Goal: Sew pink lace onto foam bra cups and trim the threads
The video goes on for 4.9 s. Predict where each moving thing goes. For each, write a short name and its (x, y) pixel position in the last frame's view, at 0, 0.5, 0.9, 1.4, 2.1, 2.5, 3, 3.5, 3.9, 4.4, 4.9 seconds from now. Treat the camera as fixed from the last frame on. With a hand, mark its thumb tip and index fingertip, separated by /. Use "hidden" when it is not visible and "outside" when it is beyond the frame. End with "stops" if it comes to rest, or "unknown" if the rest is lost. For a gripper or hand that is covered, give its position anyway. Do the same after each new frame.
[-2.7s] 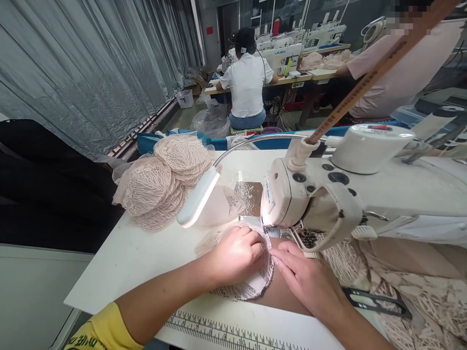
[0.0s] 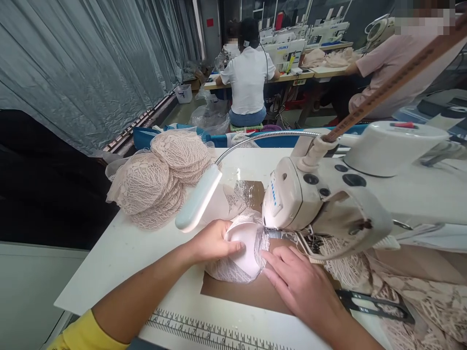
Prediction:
foam bra cup with pink lace: (239, 251) (239, 250) (241, 249) (242, 245) (241, 241) (241, 239) (240, 233) (241, 229) stops
left hand: (247, 248)/(245, 244) (246, 249)/(243, 244) (243, 244)/(243, 237) (243, 244)/(241, 238) (239, 240)/(237, 237) (238, 244)/(238, 236) (222, 298)/(210, 290) (248, 249)/(245, 253) (246, 250)/(243, 254) (255, 275)/(266, 252) (255, 265)/(265, 246)
right hand: (271, 264)/(262, 251) (282, 258)/(264, 245) (287, 254)/(266, 238) (287, 255)/(267, 237) (286, 256)/(264, 242) (287, 256)/(266, 240) (291, 257)/(270, 239) (287, 257)/(267, 241) (286, 261)/(262, 246) (289, 266)/(264, 249) (287, 256)/(265, 241)

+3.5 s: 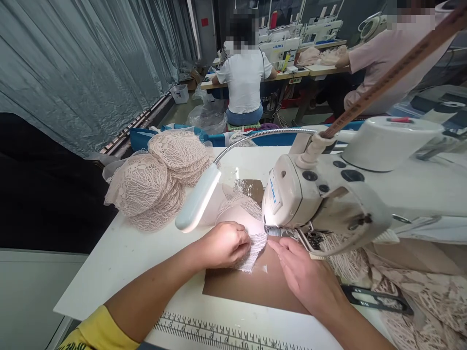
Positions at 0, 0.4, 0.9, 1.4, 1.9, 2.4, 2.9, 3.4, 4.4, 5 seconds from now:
foam bra cup with pink lace: (242, 228) (241, 229) (241, 229) (241, 228) (240, 228) (241, 228) (240, 227) (241, 224) (237, 214) (234, 211)
left hand: (249, 248)/(246, 252) (247, 249)/(244, 253) (256, 274)/(266, 250) (256, 264)/(266, 245) (248, 264)/(261, 260) (249, 266)/(263, 267) (253, 262)/(264, 256) (255, 252)/(265, 240) (254, 243)/(266, 236) (248, 236)/(258, 227)
right hand: (288, 255)/(268, 239) (287, 258)/(262, 244) (290, 264)/(265, 248) (288, 254)/(265, 239) (284, 271)/(262, 266) (285, 271)/(263, 265) (283, 274)/(264, 269) (284, 272)/(267, 271) (290, 252)/(267, 236) (287, 251)/(268, 236)

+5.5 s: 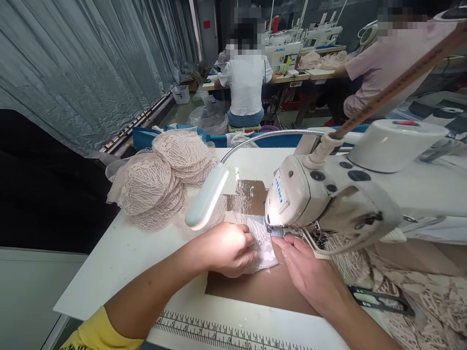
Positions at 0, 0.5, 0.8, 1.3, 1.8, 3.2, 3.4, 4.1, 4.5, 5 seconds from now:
foam bra cup with pink lace: (242, 238) (241, 235) (238, 241) (237, 244) (244, 244) (236, 225) (236, 223) stops
left hand: (254, 254)/(247, 249) (256, 254)/(250, 261) (256, 239)/(243, 247) (255, 246)/(245, 253) (255, 264)/(255, 257) (257, 248)/(266, 236) (265, 259)/(266, 251) (260, 240)/(248, 248) (261, 244)/(250, 251) (261, 247)/(252, 253)
right hand: (289, 251)/(273, 237) (285, 250)/(271, 238) (277, 248)/(269, 233) (277, 257)/(270, 261) (285, 280)/(293, 299) (289, 268)/(269, 254) (289, 268)/(271, 259) (275, 251)/(274, 245) (277, 247)/(271, 245) outside

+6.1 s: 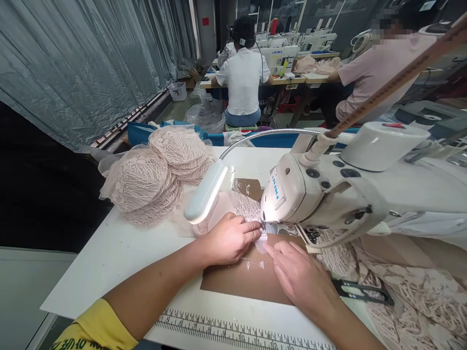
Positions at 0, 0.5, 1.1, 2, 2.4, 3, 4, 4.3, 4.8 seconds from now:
foam bra cup with pink lace: (231, 214) (229, 208) (223, 224) (246, 288) (250, 334) (248, 331) (250, 332) (249, 334) (251, 338)
black thread snips: (362, 293) (362, 293) (340, 292) (313, 287) (299, 285) (278, 278) (278, 275) (279, 273) (281, 277)
left hand: (251, 242)/(263, 232) (244, 231)/(255, 221) (239, 244)/(246, 246) (256, 252)/(256, 237) (271, 287)/(267, 279) (270, 293)/(250, 291) (262, 290)/(260, 281) (264, 283)/(259, 281) (268, 291)/(256, 287)
right hand: (281, 258)/(264, 244) (274, 250)/(261, 237) (336, 291)/(318, 274) unknown

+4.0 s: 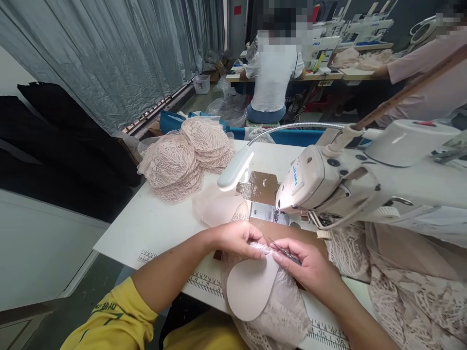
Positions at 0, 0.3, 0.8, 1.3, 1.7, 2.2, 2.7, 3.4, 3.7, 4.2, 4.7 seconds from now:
foam bra cup with pink lace: (257, 289) (256, 289) (257, 291) (266, 286) (272, 291) (270, 295) (267, 299) (267, 299) (269, 300) (280, 301) (295, 307)
foam bra cup with pink lace: (220, 207) (220, 207) (220, 207) (220, 207) (220, 207) (220, 207) (220, 207) (220, 207) (220, 207) (228, 230) (229, 246)
black thread snips: (287, 254) (288, 253) (289, 255) (291, 250) (293, 256) (293, 262) (289, 263) (284, 264) (288, 257) (277, 284) (272, 243)
left hand: (270, 263)/(268, 259) (273, 257)/(267, 258) (276, 263)/(265, 262) (248, 251)/(262, 242) (253, 264)/(250, 255) (261, 258)/(252, 243) (274, 263)/(271, 261) (275, 266)/(252, 269) (274, 269)/(254, 272) (239, 215)/(239, 203) (253, 220)/(248, 223)
right hand: (273, 251)/(267, 249) (281, 252)/(272, 245) (276, 253)/(268, 250) (276, 252)/(277, 255) (278, 252)/(277, 262) (279, 260)/(275, 266) (281, 261)/(272, 254) (275, 263)/(264, 256) (282, 253)/(273, 251) (287, 284)/(280, 288) (259, 241)/(257, 229)

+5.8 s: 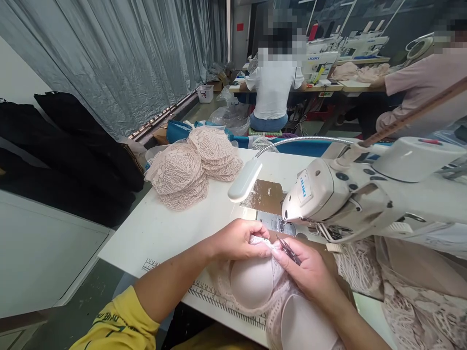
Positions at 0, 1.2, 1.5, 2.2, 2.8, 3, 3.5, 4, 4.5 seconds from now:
foam bra cup with pink lace: (251, 279) (250, 280) (249, 280) (247, 283) (249, 273) (251, 275) (251, 256) (257, 248) (256, 235)
black thread snips: (289, 252) (284, 255) (286, 256) (285, 249) (290, 251) (291, 251) (304, 265) (293, 265) (290, 264)
left hand: (272, 255)/(270, 244) (276, 255)/(272, 258) (276, 258)/(260, 258) (276, 261)/(265, 261) (268, 242)/(271, 245) (265, 247)/(270, 242) (266, 235)/(262, 233) (269, 223)/(271, 217) (267, 244)/(282, 232)
right hand: (273, 248)/(273, 256) (277, 252)/(271, 250) (276, 253)/(271, 251) (276, 245)/(273, 246) (277, 252)/(277, 253) (278, 251)/(280, 254) (290, 260)/(295, 271) (304, 267)/(281, 240) (306, 268)/(283, 242)

